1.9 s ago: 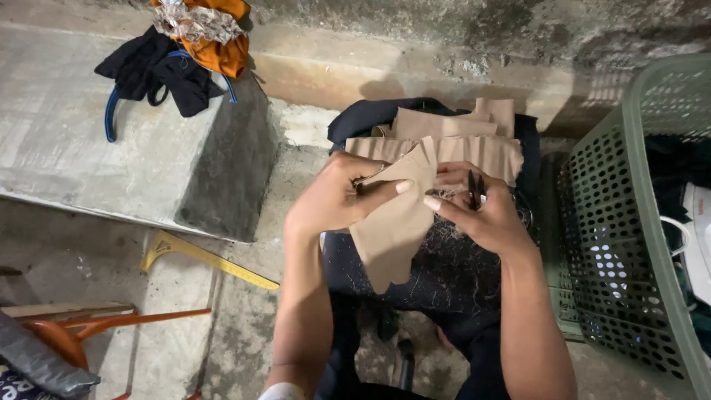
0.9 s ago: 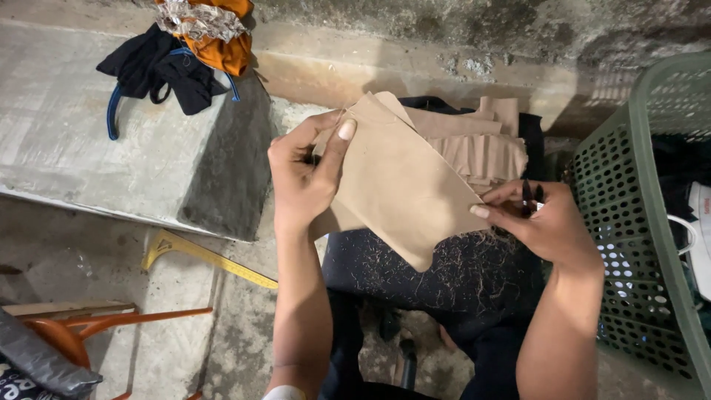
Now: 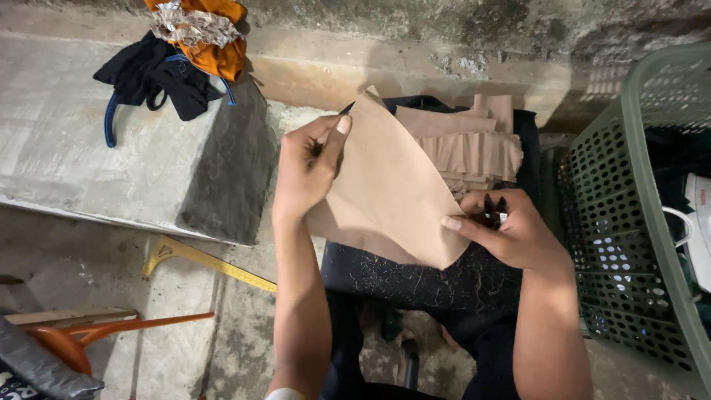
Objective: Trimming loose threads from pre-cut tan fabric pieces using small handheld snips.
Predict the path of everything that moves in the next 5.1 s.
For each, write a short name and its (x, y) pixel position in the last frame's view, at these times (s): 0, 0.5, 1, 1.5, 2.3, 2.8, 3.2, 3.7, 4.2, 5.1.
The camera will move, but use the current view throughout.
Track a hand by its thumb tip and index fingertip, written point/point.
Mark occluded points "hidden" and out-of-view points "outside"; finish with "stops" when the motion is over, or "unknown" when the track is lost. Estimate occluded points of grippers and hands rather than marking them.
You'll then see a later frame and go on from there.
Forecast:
tan fabric piece: (389, 183) (379, 187) (387, 198) (388, 165) (422, 191) (441, 214) (439, 212) (431, 203) (441, 196) (385, 192)
tan fabric piece: (350, 207) (401, 152) (362, 231) (355, 215) (387, 219) (382, 251) stops
small thread snips: (495, 211) (482, 225) (456, 202) (473, 208) (498, 187) (508, 187) (498, 190) (497, 184) (508, 177) (464, 240)
left hand: (342, 121)/(356, 124) (341, 131)/(358, 135) (344, 144)/(356, 151) (348, 135)/(363, 135) (388, 156)/(381, 111) (431, 203)/(433, 199) (418, 211)/(428, 199) (418, 183)/(423, 186) (429, 202)/(432, 173) (375, 173)/(377, 173)
right hand: (445, 222)/(458, 235) (440, 250)/(428, 240) (421, 232)/(407, 192) (432, 231)/(445, 222) (452, 187)/(450, 182) (459, 194)/(461, 181) (454, 193)/(456, 186) (456, 185)/(459, 176) (465, 168)/(469, 162) (448, 242)/(454, 235)

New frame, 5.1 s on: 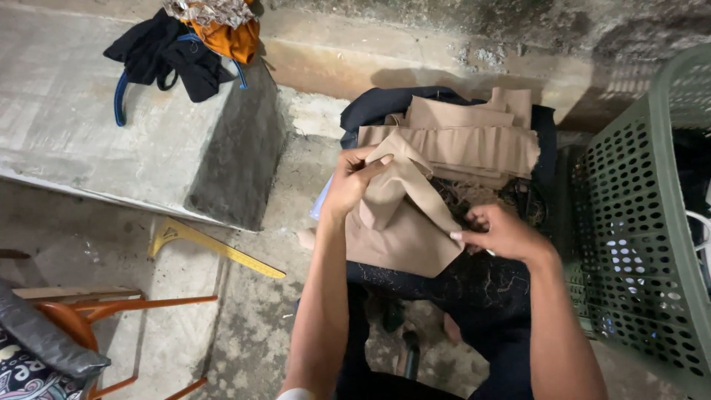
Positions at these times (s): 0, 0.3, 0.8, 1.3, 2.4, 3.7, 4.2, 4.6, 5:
tan fabric piece: (398, 183) (398, 185) (398, 192) (402, 204) (406, 192) (402, 194) (400, 189) (401, 195) (402, 197)
small thread snips: (475, 236) (463, 260) stops
large black-handled scissors: (527, 198) (527, 198) (524, 192) (529, 188) (466, 209) (448, 211) stops
left hand: (388, 164)/(391, 164) (386, 166)/(390, 159) (389, 172)/(394, 163) (405, 182)/(405, 179) (402, 168)/(410, 153) (407, 183)/(412, 149) (405, 177)/(410, 142) (412, 182)/(418, 146) (414, 180)/(419, 143)
right hand: (458, 236)/(464, 230) (452, 250)/(469, 253) (512, 196)/(523, 193) (511, 201)/(540, 185) (456, 228)/(464, 226) (446, 226)/(441, 216) (442, 213)/(435, 211) (447, 225)/(442, 211) (446, 220)/(440, 207)

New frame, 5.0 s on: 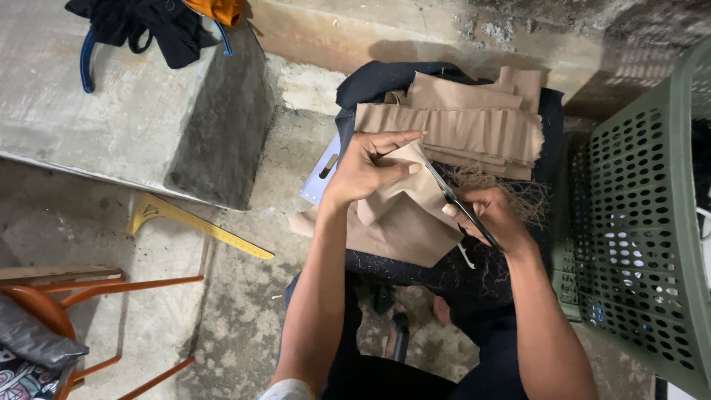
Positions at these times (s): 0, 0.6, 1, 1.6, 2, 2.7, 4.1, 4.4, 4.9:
large black-handled scissors: (452, 198) (448, 195) (447, 195) (446, 195) (444, 195) (443, 195) (443, 196) (452, 185) (548, 159)
left hand: (418, 169)/(427, 127) (421, 169)/(425, 128) (420, 169)/(425, 128) (420, 168)/(426, 128) (419, 169)/(424, 129) (419, 170)/(424, 129) (419, 174)/(427, 136) (416, 170)/(423, 131) (416, 167)/(419, 143)
right hand: (447, 210)/(441, 195) (443, 210)/(440, 199) (436, 208)/(436, 215) (438, 210)/(443, 221) (436, 205)/(441, 221) (436, 207)/(432, 212) (439, 214)/(453, 235) (444, 207)/(443, 207) (541, 167)/(566, 153)

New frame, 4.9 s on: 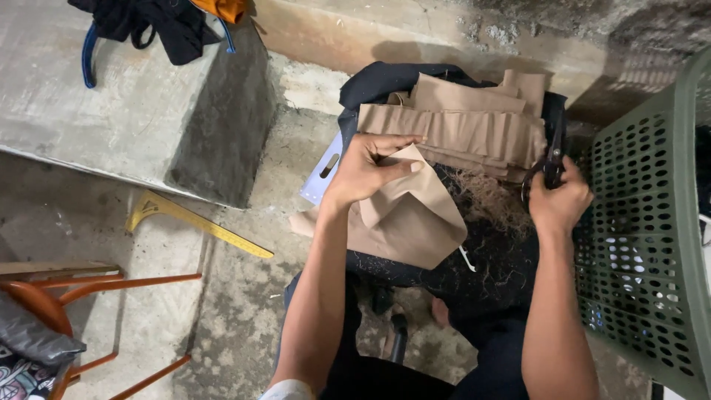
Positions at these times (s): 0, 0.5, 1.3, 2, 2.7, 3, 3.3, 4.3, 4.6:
tan fabric piece: (411, 191) (414, 190) (403, 177) (393, 188) (400, 193) (411, 192) (418, 215) (416, 222) (415, 229)
small thread snips: (465, 258) (465, 258) (468, 258) (484, 226) (506, 206) (505, 200) (491, 222) (518, 225) (508, 218)
large black-handled scissors: (551, 161) (547, 165) (542, 178) stops
left hand: (421, 167)/(424, 143) (421, 161)/(425, 151) (400, 140)/(396, 121) (383, 145)/(377, 128) (391, 147)/(387, 129) (410, 158)/(408, 138) (432, 214)/(447, 153) (396, 167)/(402, 158) (429, 179)/(430, 173)
right hand: (543, 170)/(568, 156) (538, 170)/(555, 175) (452, 241)/(462, 238) (481, 216)/(482, 220) (512, 180)/(511, 186) (462, 183)/(473, 167) (430, 193)/(433, 186) (458, 214)/(442, 200) (436, 200)/(441, 194)

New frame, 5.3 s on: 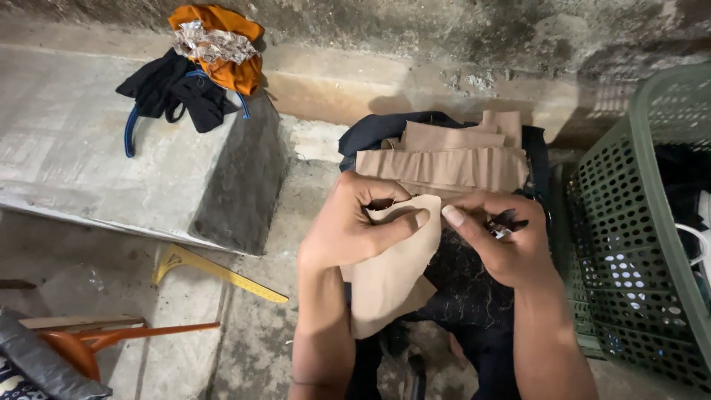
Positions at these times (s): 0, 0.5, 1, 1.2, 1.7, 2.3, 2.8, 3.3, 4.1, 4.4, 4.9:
tan fabric piece: (394, 261) (398, 256) (396, 255) (395, 255) (396, 246) (418, 244) (406, 249) stops
left hand: (413, 215)/(401, 228) (418, 218)/(413, 228) (418, 215)/(412, 224) (423, 217)/(420, 221) (424, 204)/(426, 207) (419, 201)/(424, 201) (430, 205)/(431, 212) (427, 203)/(432, 205) (424, 201)/(431, 203) (426, 207)/(432, 209) (432, 202)/(435, 204)
right hand: (450, 208)/(442, 216) (452, 208)/(444, 215) (451, 210)/(447, 214) (451, 211)/(447, 216) (450, 204)/(443, 207) (457, 198)/(452, 199) (455, 199)/(451, 200) (454, 198)/(451, 198) (458, 194)/(451, 192) stops

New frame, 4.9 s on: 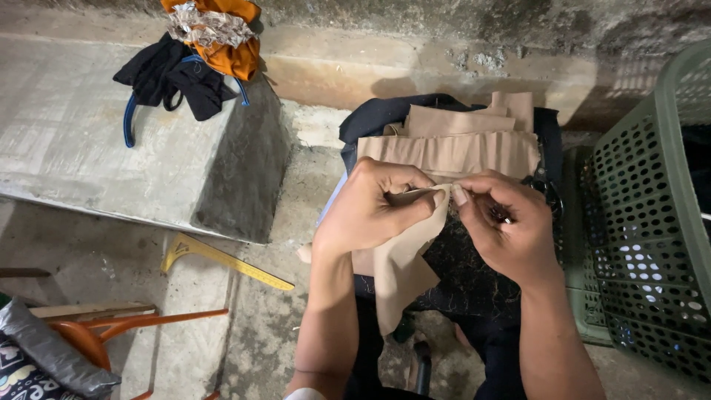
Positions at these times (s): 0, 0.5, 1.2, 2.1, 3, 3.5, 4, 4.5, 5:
tan fabric piece: (403, 248) (397, 247) (402, 250) (398, 250) (403, 248) (404, 248) (415, 245) (421, 228) (420, 224)
small thread snips: (501, 214) (516, 211) (499, 221) (514, 215) (495, 216) (508, 217) (515, 210) (516, 211) (532, 210)
left hand: (433, 199)/(437, 201) (420, 195)/(426, 197) (426, 200)/(434, 201) (422, 197)/(434, 196) (432, 198)/(442, 199) (430, 199)/(437, 198) (443, 191)/(448, 190) (386, 291)/(385, 286) (412, 357)/(404, 356)
right hand: (458, 189)/(453, 186) (470, 188)/(464, 184) (453, 193)/(444, 191) (465, 194)/(459, 185) (459, 194)/(447, 190) (454, 202)/(450, 178) (462, 184)/(461, 171) (463, 196)/(463, 204) (474, 190)/(480, 204)

